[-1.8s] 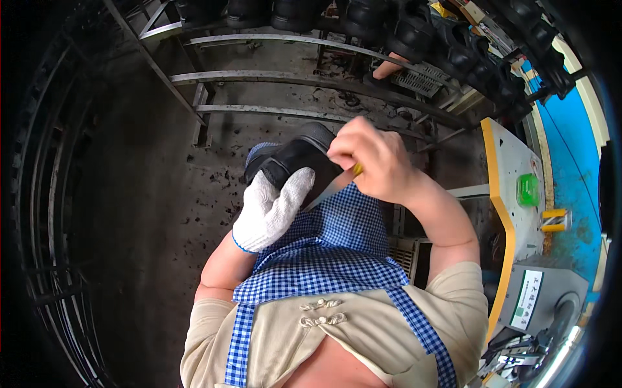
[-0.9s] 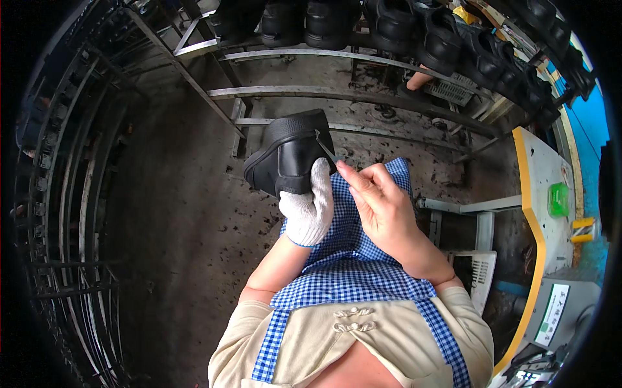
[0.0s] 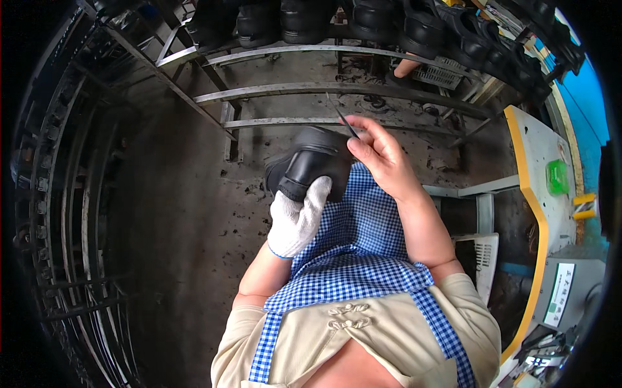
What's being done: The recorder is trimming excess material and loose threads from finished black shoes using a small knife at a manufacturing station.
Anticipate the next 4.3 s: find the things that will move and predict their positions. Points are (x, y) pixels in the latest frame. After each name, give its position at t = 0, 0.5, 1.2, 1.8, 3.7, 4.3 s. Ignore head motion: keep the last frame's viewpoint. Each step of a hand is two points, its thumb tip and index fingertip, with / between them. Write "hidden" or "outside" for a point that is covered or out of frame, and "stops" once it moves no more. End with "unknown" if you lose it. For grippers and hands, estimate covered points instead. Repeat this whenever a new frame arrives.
black lace-up shoe: (309, 163) (316, 143) (309, 215) (325, 221) (272, 132) (237, 151)
small yellow-handled knife: (352, 130) (351, 148) (350, 179) (372, 188) hidden hidden
metal shoe rack: (326, 87) (326, 87) (326, 87) (326, 87) (364, 74) (364, 76)
left hand: (320, 180)/(316, 157) (330, 234)/(330, 207) (329, 201)/(314, 148) (350, 211)/(346, 162) (228, 75)/(241, 69) (179, 99)/(195, 78)
right hand: (348, 144)/(342, 123) (374, 182)/(350, 167) (356, 171)/(341, 161) (375, 187)/(377, 176) (473, 78)/(464, 70) (437, 72)/(428, 68)

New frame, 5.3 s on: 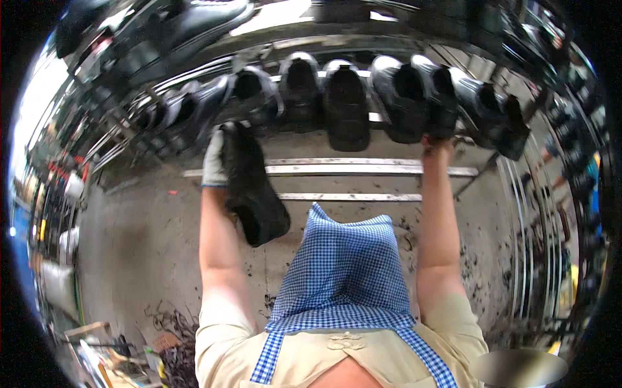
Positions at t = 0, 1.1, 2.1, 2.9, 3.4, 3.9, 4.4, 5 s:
black lace-up shoe: (253, 184) (254, 206) (270, 226) (324, 152) outside outside stops
black lace-up shoe: (190, 34) (190, 34) (190, 34) (190, 34) (194, 38) (271, 129) (289, 158) (293, 164)
black lace-up shoe: hidden hidden hidden (91, 66) (91, 66) (91, 66) (97, 53) (82, 77)
small yellow-handled knife: hidden hidden (352, 243) (338, 115) (322, 27) hidden hidden hidden
metal shoe rack: (316, 131) (323, 134) (245, 132) stops
left hand: (219, 132)/(232, 123) (221, 150)/(236, 146) (205, 198)/(229, 186) (197, 197)/(191, 166) (153, 57)/(142, 46) (249, 240)/(237, 226) (111, 47)/(85, 60) (72, 86)/(63, 88)
right hand: (456, 127)/(438, 117) (451, 111)/(439, 105) (332, 273)/(339, 203) (403, 224)/(404, 144) (285, 30)/(328, 4) (303, 178)/(276, 180) (318, 207)/(284, 200) (324, 208)/(290, 205)

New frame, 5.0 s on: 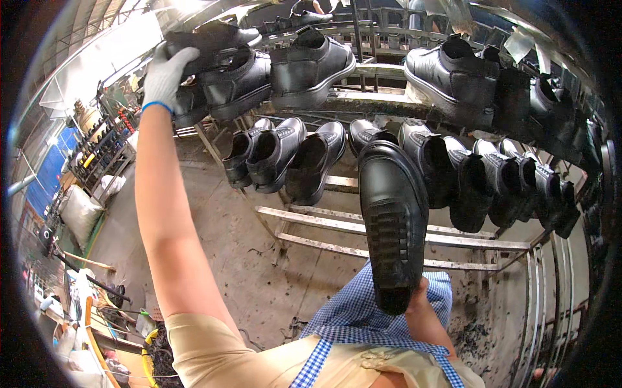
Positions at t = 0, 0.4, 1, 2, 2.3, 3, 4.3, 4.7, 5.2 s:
black lace-up shoe: (394, 223) (395, 227) (387, 229) (421, 265) (440, 294) (414, 328) (434, 337) (456, 353) (473, 337)
black lace-up shoe: (209, 45) (165, 71) (139, 37) hidden hidden hidden hidden hidden hidden
small yellow-handled knife: hidden hidden hidden (444, 289) (446, 299) (452, 327) (482, 331) outside hidden
left hand: (198, 49)/(179, 44) (132, 99)/(118, 90) (120, 51)/(117, 55) (430, 240)/(426, 207) (466, 290)/(471, 252) (449, 327)/(456, 306) (465, 336)/(473, 324) (480, 356)/(486, 354) (502, 333)/(508, 327)
right hand: (421, 277)/(385, 262) (420, 279)/(385, 264) (416, 280)/(385, 266) (435, 295)/(428, 288) (489, 293)/(491, 282) (456, 331)/(465, 318) (477, 332)/(480, 329) outside unknown

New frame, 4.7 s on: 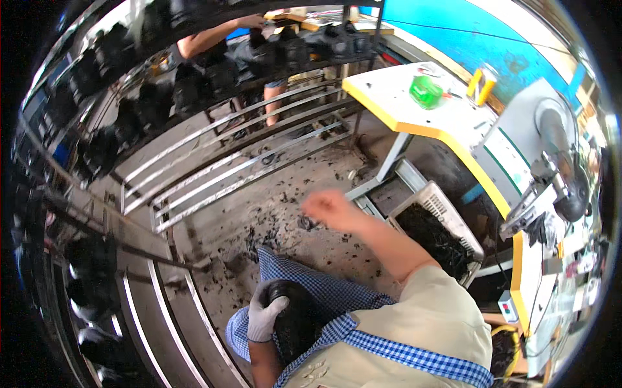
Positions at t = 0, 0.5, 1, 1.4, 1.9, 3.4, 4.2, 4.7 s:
black lace-up shoe: (294, 318) (268, 308) (261, 307) (261, 313) (258, 311) (268, 306) (270, 301) (273, 307)
small yellow-handled knife: (330, 239) (406, 123) (438, 64) hidden hidden (325, 311) hidden hidden
flat metal blade: hidden hidden hidden hidden (446, 77) (253, 276) (403, 132) (447, 84)
left hand: (284, 301)/(276, 284) (247, 288)/(236, 274) (235, 287)/(225, 276) (234, 292)/(224, 280) (226, 285)/(216, 273) (248, 279)/(230, 265) (245, 277)/(228, 263) (234, 285)/(224, 268)
right hand: (305, 210)/(310, 214) (412, 77)/(420, 72) (430, 70)/(431, 72) (441, 77)/(444, 82) (459, 81)/(454, 79) (312, 296)/(279, 291) (314, 247)/(298, 240) (453, 88)/(454, 83)

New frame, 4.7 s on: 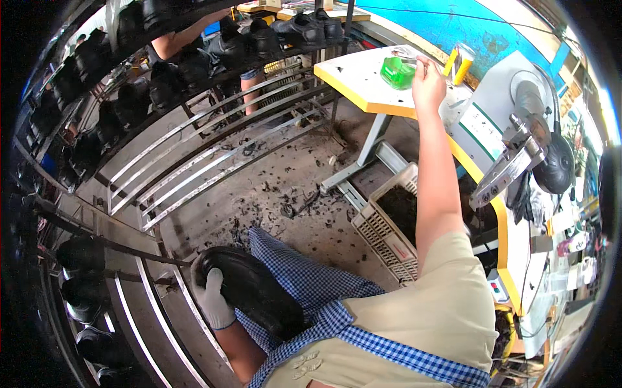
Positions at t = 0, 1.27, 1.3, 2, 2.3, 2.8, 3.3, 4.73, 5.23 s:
black lace-up shoe: (253, 291) (256, 303) (256, 303) (256, 301) (257, 301) (259, 300) (257, 299) (252, 294) (236, 266)
small yellow-handled knife: hidden (233, 269) (234, 270) (237, 264) (247, 260) (245, 260) (242, 257) hidden hidden
left hand: (213, 270)/(203, 255) (236, 288)/(216, 270) (236, 288)/(216, 270) (234, 285)/(216, 271) (237, 285)/(218, 269) (242, 283)/(224, 266) (243, 278)/(225, 263) (233, 279)/(216, 260) (171, 276)/(180, 257)
right hand: (418, 63)/(420, 58) (262, 258)/(236, 265) (262, 259)/(236, 266) (265, 253)/(241, 262) (279, 248)/(250, 259) (278, 245)/(248, 258) (271, 244)/(247, 253) (274, 234)/(254, 234) (291, 274)/(276, 225)

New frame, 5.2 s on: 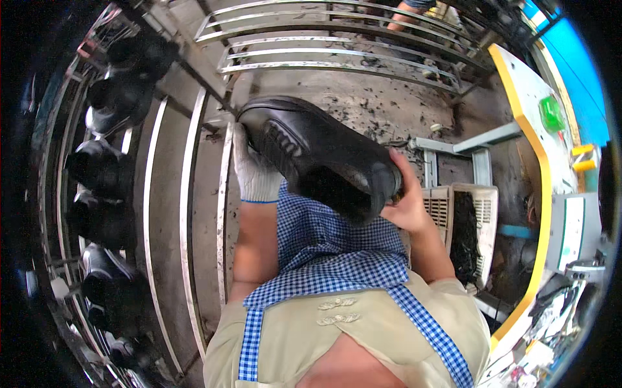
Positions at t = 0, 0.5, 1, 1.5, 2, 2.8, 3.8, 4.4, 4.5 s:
black lace-up shoe: (319, 157) (341, 136) (343, 124) (296, 141) (302, 128) (294, 138) (296, 141) (258, 130) (254, 132)
small yellow-handled knife: hidden (408, 122) (421, 95) hidden hidden (347, 124) (366, 109) (308, 142) (307, 134)
left hand: (237, 127)/(260, 113) (269, 162)/(291, 163) (269, 158)/(298, 164) (292, 129)/(294, 115) (318, 146)/(316, 129) (315, 153)/(312, 134) (314, 156)/(310, 141) (278, 153)/(267, 128) (277, 145)/(259, 123)
right hand: (365, 202)/(388, 148) (380, 139)/(396, 111) (384, 112)/(394, 94) (315, 158)/(323, 96) (331, 140)/(324, 126) (347, 116)/(349, 102) (346, 125)/(347, 117) (335, 155)/(319, 138) (335, 156)/(318, 138)

